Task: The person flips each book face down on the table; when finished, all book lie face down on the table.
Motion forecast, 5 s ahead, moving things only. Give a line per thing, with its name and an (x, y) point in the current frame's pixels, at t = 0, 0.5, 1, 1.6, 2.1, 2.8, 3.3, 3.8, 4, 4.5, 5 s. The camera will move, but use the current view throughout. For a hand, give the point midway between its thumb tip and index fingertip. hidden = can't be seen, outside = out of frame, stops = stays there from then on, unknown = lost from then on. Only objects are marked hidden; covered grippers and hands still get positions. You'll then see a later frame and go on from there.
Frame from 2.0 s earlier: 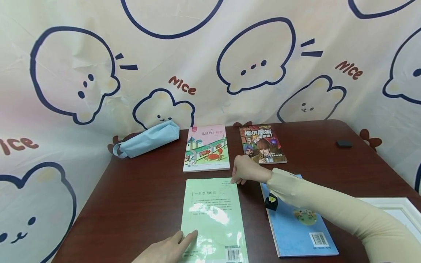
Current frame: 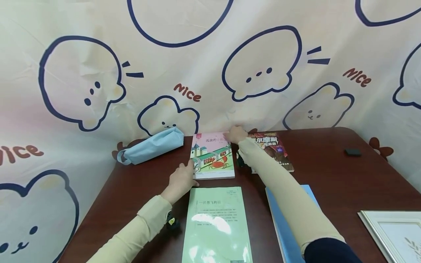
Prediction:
right hand: (223, 136) (221, 135) (221, 133) (221, 133) (218, 135) (221, 135) (220, 135) (221, 133) (221, 132) (223, 128) (221, 127)

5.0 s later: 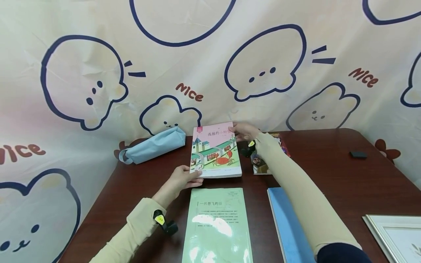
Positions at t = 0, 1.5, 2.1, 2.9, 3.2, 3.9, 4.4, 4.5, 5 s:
pink book with crab cover: (215, 149) (210, 146) (208, 146) (206, 143) (204, 140) (203, 135) (203, 134) stops
left hand: (194, 171) (187, 164) (184, 162) (181, 159) (181, 157) (179, 152) stops
right hand: (223, 128) (225, 121) (226, 120) (226, 117) (225, 116) (224, 115) (223, 113) stops

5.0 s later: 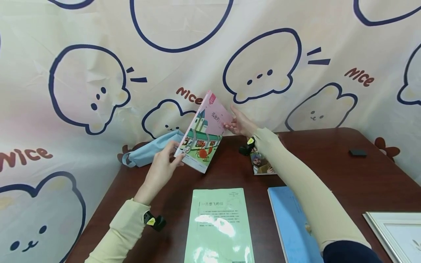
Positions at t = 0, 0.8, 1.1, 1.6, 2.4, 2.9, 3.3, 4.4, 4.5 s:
left hand: (180, 151) (181, 152) (181, 152) (181, 154) (180, 156) (181, 157) (182, 158) (167, 149) (166, 149)
right hand: (224, 113) (223, 115) (225, 115) (223, 115) (222, 116) (222, 117) (225, 118) (228, 124) (228, 124)

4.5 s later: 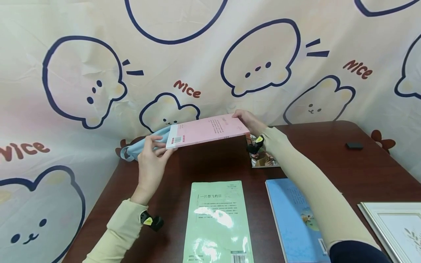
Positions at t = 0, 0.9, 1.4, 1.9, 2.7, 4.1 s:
pink book with crab cover: (207, 131) (208, 135) (209, 138) (209, 141) (205, 143) (207, 149)
left hand: (164, 143) (162, 146) (170, 151) (173, 156) (175, 161) (181, 163)
right hand: (226, 117) (228, 120) (225, 121) (223, 122) (219, 124) (215, 122)

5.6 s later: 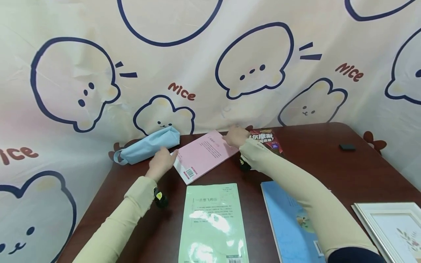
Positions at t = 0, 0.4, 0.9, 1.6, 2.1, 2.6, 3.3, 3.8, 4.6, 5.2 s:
left hand: (166, 153) (168, 152) (170, 155) (171, 156) (173, 158) (173, 159) (173, 163) (177, 167) (183, 174) (184, 176)
right hand: (224, 136) (226, 146) (226, 148) (226, 149) (225, 147) (225, 146) (225, 141) (223, 140) (219, 141) (217, 142)

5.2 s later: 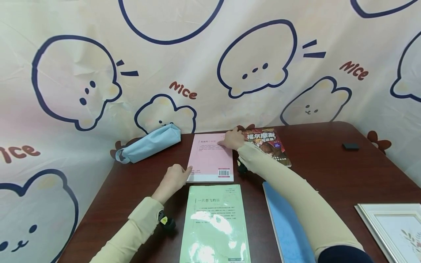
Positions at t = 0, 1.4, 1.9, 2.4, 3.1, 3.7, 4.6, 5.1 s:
left hand: (185, 176) (188, 177) (188, 173) (240, 163) (250, 155) stops

